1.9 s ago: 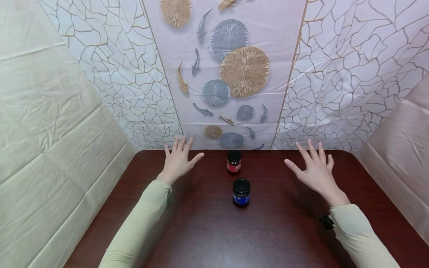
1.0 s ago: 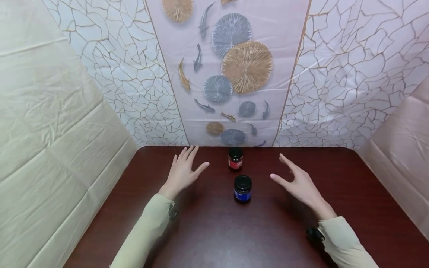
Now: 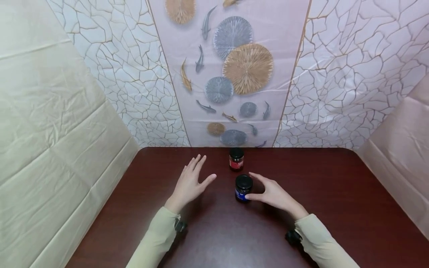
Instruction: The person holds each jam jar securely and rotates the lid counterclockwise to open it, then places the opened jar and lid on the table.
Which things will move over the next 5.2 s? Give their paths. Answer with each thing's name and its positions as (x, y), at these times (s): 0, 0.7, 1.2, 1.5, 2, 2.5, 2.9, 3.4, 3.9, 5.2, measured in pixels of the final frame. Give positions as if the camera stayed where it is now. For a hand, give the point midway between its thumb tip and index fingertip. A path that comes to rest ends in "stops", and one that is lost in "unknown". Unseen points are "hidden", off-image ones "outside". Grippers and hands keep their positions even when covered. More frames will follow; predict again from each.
blue-labeled glass jam jar: (243, 192) (244, 192) (243, 192) (243, 186) (246, 170) (251, 162) (252, 163) (252, 164) (251, 170) (246, 193)
black jar lid with white lining: (244, 182) (243, 181) (243, 181) (244, 175) (247, 159) (252, 150) (250, 150) (248, 151) (246, 157) (238, 183)
right hand: (250, 182) (244, 187) (243, 188) (243, 180) (245, 164) (250, 157) (249, 157) (250, 158) (248, 163) (240, 190)

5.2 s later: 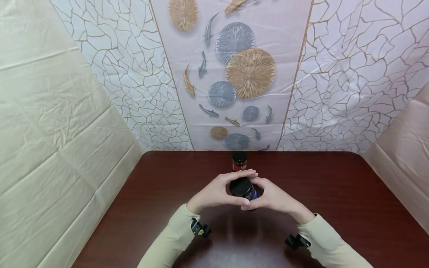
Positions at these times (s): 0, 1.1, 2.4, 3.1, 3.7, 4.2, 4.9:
blue-labeled glass jam jar: (248, 197) (247, 182) (248, 205) (244, 197) (245, 183) (246, 180) (243, 198)
black jar lid with white lining: (240, 187) (238, 173) (239, 192) (236, 186) (236, 174) (236, 171) (237, 184)
left hand: (256, 187) (253, 165) (254, 188) (255, 184) (252, 168) (250, 163) (249, 182)
right hand: (243, 194) (242, 180) (244, 201) (241, 193) (241, 181) (242, 177) (242, 194)

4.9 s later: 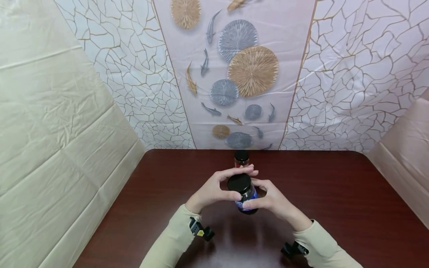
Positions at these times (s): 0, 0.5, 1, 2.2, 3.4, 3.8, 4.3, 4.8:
left hand: (251, 181) (254, 191) (253, 176) (247, 174) (246, 175) (240, 177) (237, 177) (245, 185)

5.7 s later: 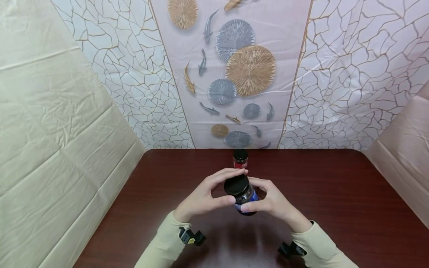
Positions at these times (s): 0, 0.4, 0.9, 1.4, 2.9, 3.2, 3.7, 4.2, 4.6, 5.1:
blue-labeled glass jam jar: (245, 199) (248, 194) (246, 201) (245, 200) (248, 205) (248, 204) (247, 205) stops
black jar lid with white lining: (236, 185) (241, 181) (237, 188) (237, 187) (238, 193) (238, 192) (238, 192) (235, 195) stops
left hand: (245, 184) (238, 183) (241, 187) (248, 189) (243, 194) (242, 193) (239, 192) (245, 196) (251, 195) (244, 199)
right hand: (242, 194) (245, 188) (242, 197) (242, 196) (244, 200) (244, 201) (243, 202) stops

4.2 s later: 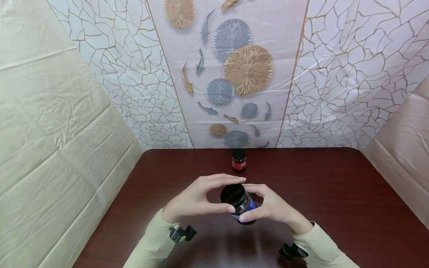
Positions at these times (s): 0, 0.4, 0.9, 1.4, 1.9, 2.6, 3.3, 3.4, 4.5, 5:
black jar lid with white lining: (233, 194) (232, 194) (233, 196) (234, 195) (230, 197) (231, 199) (232, 199) (232, 199) (206, 176) (202, 171)
left hand: (243, 195) (248, 194) (242, 198) (237, 197) (238, 198) (244, 203) (237, 202) (237, 201) (216, 174) (210, 170)

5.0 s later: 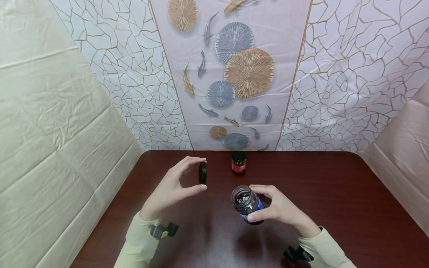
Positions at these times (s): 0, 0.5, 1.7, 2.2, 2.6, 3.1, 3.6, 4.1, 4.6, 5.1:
blue-labeled glass jam jar: (248, 205) (250, 202) (255, 199) (255, 198) (257, 197) (257, 196) (258, 195) (259, 194) (260, 192) (265, 190)
black jar lid with white lining: (202, 173) (193, 166) (177, 167) (175, 175) (176, 180) (175, 186) (175, 187) stops
left hand: (211, 172) (199, 166) (182, 165) (181, 172) (181, 178) (181, 183) (180, 186) (178, 189) stops
right hand: (248, 205) (250, 201) (255, 197) (256, 195) (256, 194) (258, 193) (258, 192) (259, 191) (260, 190) (265, 188)

